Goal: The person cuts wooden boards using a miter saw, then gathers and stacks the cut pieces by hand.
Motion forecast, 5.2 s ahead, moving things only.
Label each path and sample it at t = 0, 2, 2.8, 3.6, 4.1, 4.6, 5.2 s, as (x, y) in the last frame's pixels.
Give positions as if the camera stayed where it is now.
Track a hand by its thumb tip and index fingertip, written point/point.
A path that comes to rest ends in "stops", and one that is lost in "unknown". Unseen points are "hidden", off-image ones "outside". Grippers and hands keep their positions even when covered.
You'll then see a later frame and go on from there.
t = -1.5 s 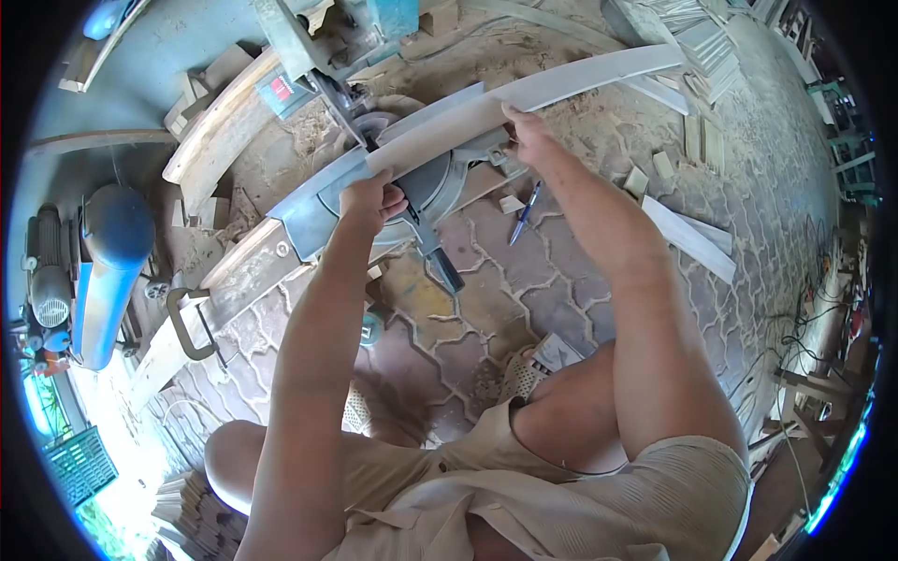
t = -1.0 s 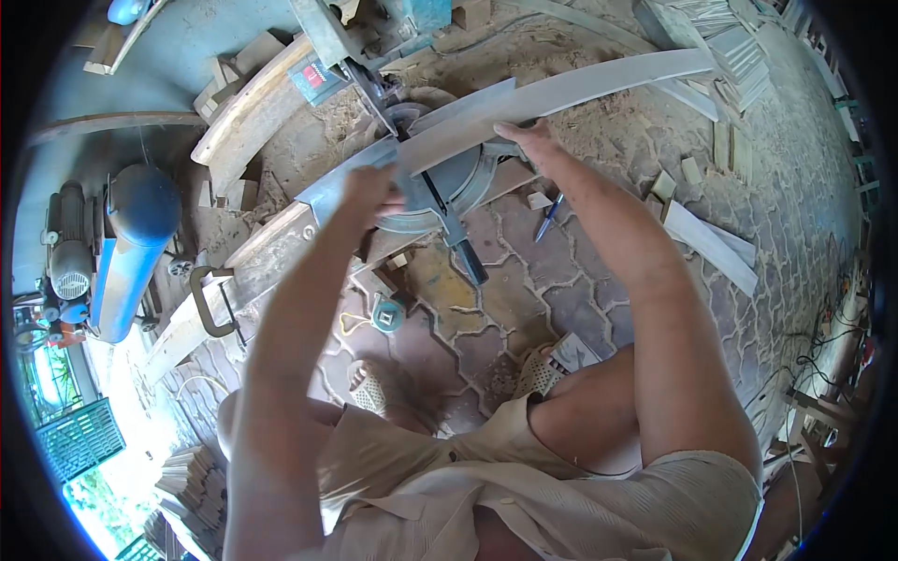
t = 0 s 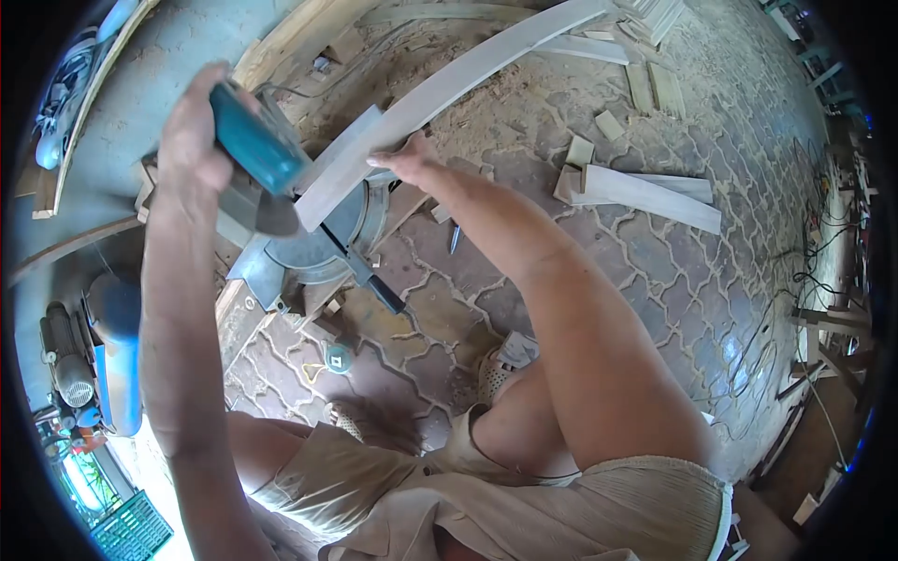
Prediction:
long pale wooden board: (428, 95) (406, 116) (406, 116) (406, 116) (346, 174) (318, 202) (281, 248)
miter saw head with teal handle: (255, 161) (206, 166) stops
small wooden offcut: hidden (317, 205) (323, 390) stops
left hand: (231, 68)/(243, 81) (88, 226)/(96, 210) (267, 318)/(267, 330) (288, 319)/(288, 316) (252, 299)/(270, 299) (226, 315)/(232, 313) (226, 338)/(230, 337)
right hand: (369, 165)/(404, 131) (304, 270)/(313, 230) (292, 259)/(307, 237) (305, 253)/(315, 262) (296, 244)/(303, 255) (339, 339)/(353, 335) (456, 128)/(461, 140)

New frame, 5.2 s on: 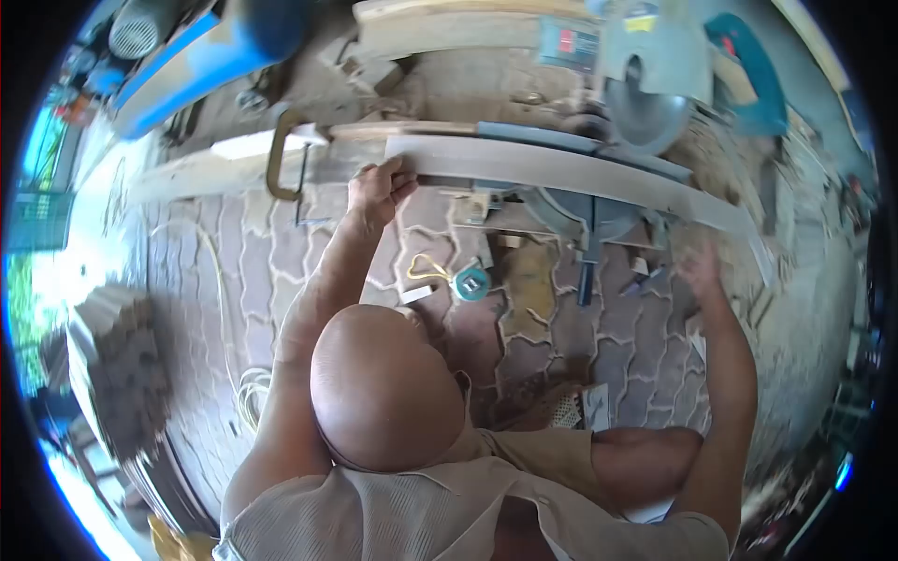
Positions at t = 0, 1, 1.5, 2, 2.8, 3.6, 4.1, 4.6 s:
long pale wooden board: (575, 173) (528, 159) (539, 164) (553, 160) (555, 160) (586, 177) (718, 286) (663, 103)
left hand: (399, 161)/(398, 163) (349, 154)/(365, 157) (457, 156)/(442, 151) (533, 180)/(526, 146) (389, 160)/(365, 144) (467, 188)/(463, 153) (560, 340)/(566, 310) (582, 373)/(619, 349)
right hand: (703, 236)/(691, 241) (705, 205)/(695, 209) (693, 200)/(687, 207) (792, 116)/(781, 115) (691, 227)/(687, 233) (711, 223)/(706, 221) (862, 310)/(855, 287) (667, 426)/(689, 388)

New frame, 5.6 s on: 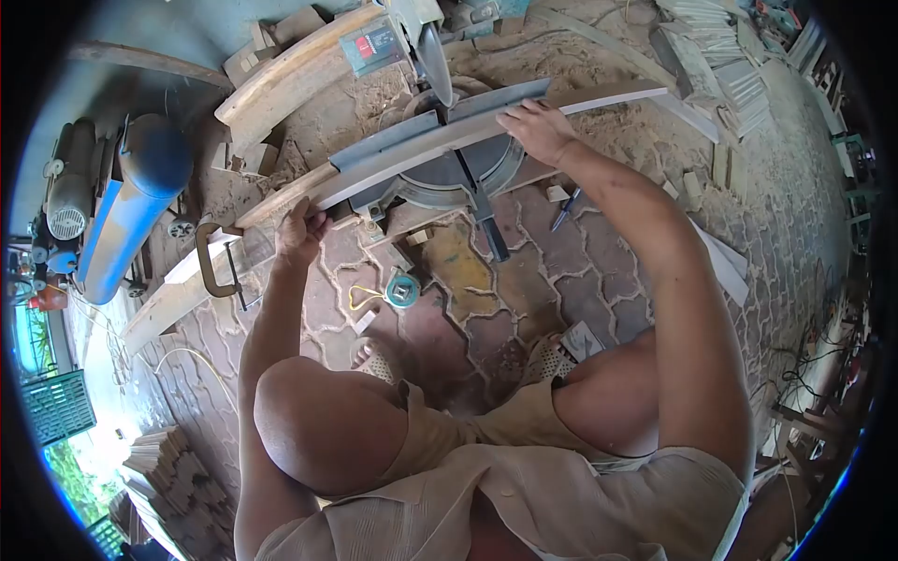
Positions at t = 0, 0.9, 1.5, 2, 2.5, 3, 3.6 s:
long pale wooden board: (463, 135) (474, 129) (471, 128) (480, 124) (488, 120) (567, 101) (581, 100)
miter saw head with teal handle: (425, 35) (425, 35) (425, 35) (443, 40) (460, 45) (512, 98) (516, 107)
left hand: (305, 196)/(309, 204) (322, 201)/(312, 218) (322, 213)/(302, 216) unknown
right hand: (517, 131)/(506, 120) (523, 130)/(529, 106) (542, 109)/(549, 110) unknown

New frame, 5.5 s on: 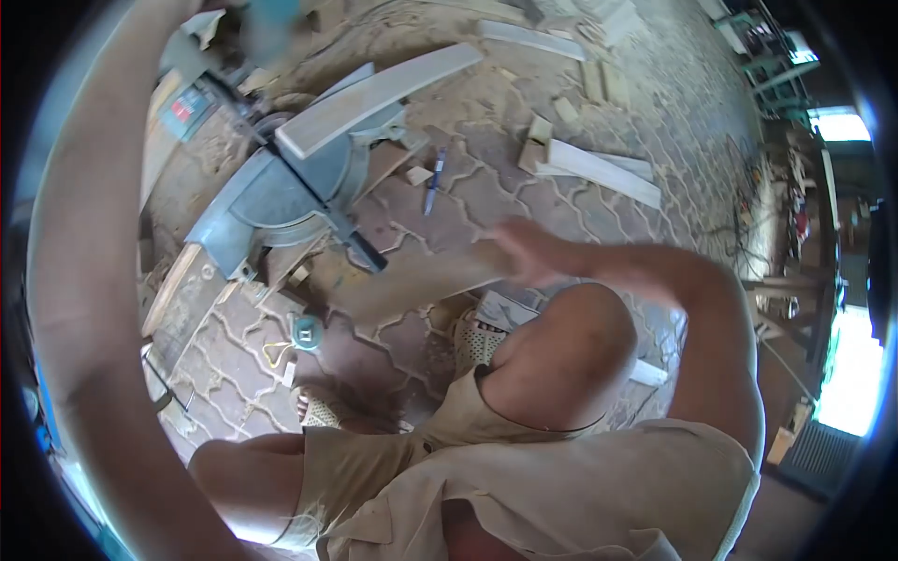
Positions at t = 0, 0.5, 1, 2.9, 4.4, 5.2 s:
long pale wooden board: (379, 91) (379, 91) (344, 146) hidden (227, 228) (221, 247)
miter saw head with teal handle: hidden hidden (243, 149) hidden (214, 67) (214, 67)

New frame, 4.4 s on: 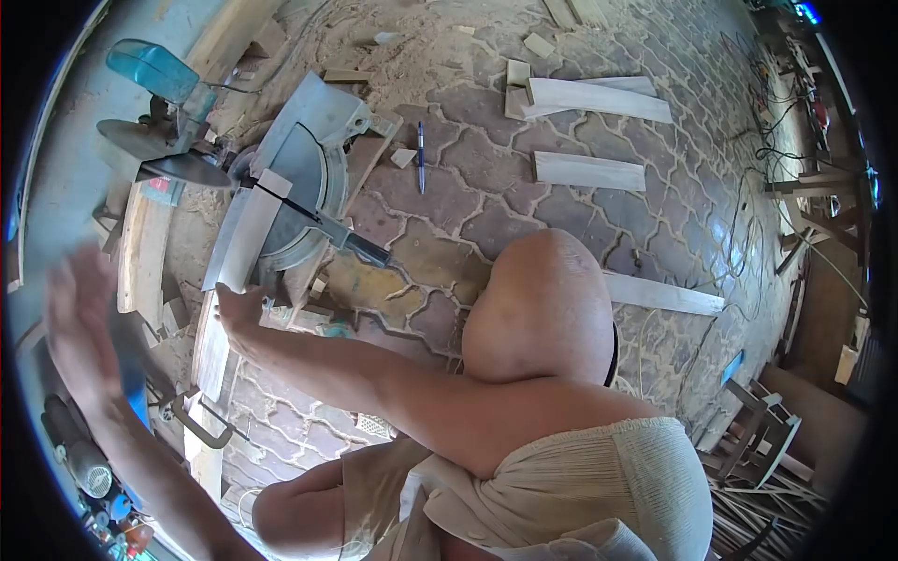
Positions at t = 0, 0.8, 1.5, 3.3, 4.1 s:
long pale wooden board: (236, 266) (239, 285) (303, 200) (574, 105) (574, 105)
long pale wooden board: (652, 293) (652, 293) (652, 293) hidden (588, 141)
left hand: (63, 267)/(80, 245) (213, 373)/(204, 388) (301, 345)/(284, 331) unknown
right hand: (220, 285)/(245, 288) (260, 329)/(265, 334) (281, 311)/(292, 311) unknown

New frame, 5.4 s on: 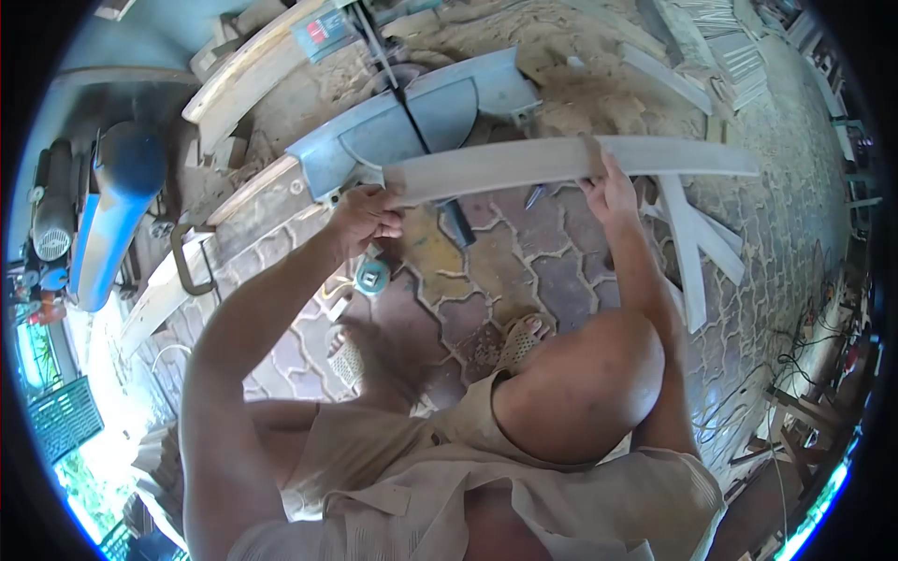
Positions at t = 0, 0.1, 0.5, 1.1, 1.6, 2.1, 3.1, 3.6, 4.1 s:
miter saw head with teal handle: (358, 17) (358, 17) (358, 17) (358, 17) (358, 17) (358, 17) (400, 10) (425, 7) (468, 54)
long pale wooden board: (575, 157) (574, 122) (550, 71) (560, 64) (541, 68) (541, 67) (560, 64) (569, 63) (583, 61)
left hand: (400, 189)/(401, 201) (404, 159)/(405, 170) (425, 126)/(417, 147) (413, 120)/(410, 132) stops
right hand: (603, 152)/(597, 145) (599, 118)/(594, 115) (570, 71)/(571, 75) (518, 86)/(525, 75) (500, 97)/(508, 84) (496, 97)/(512, 88) unknown

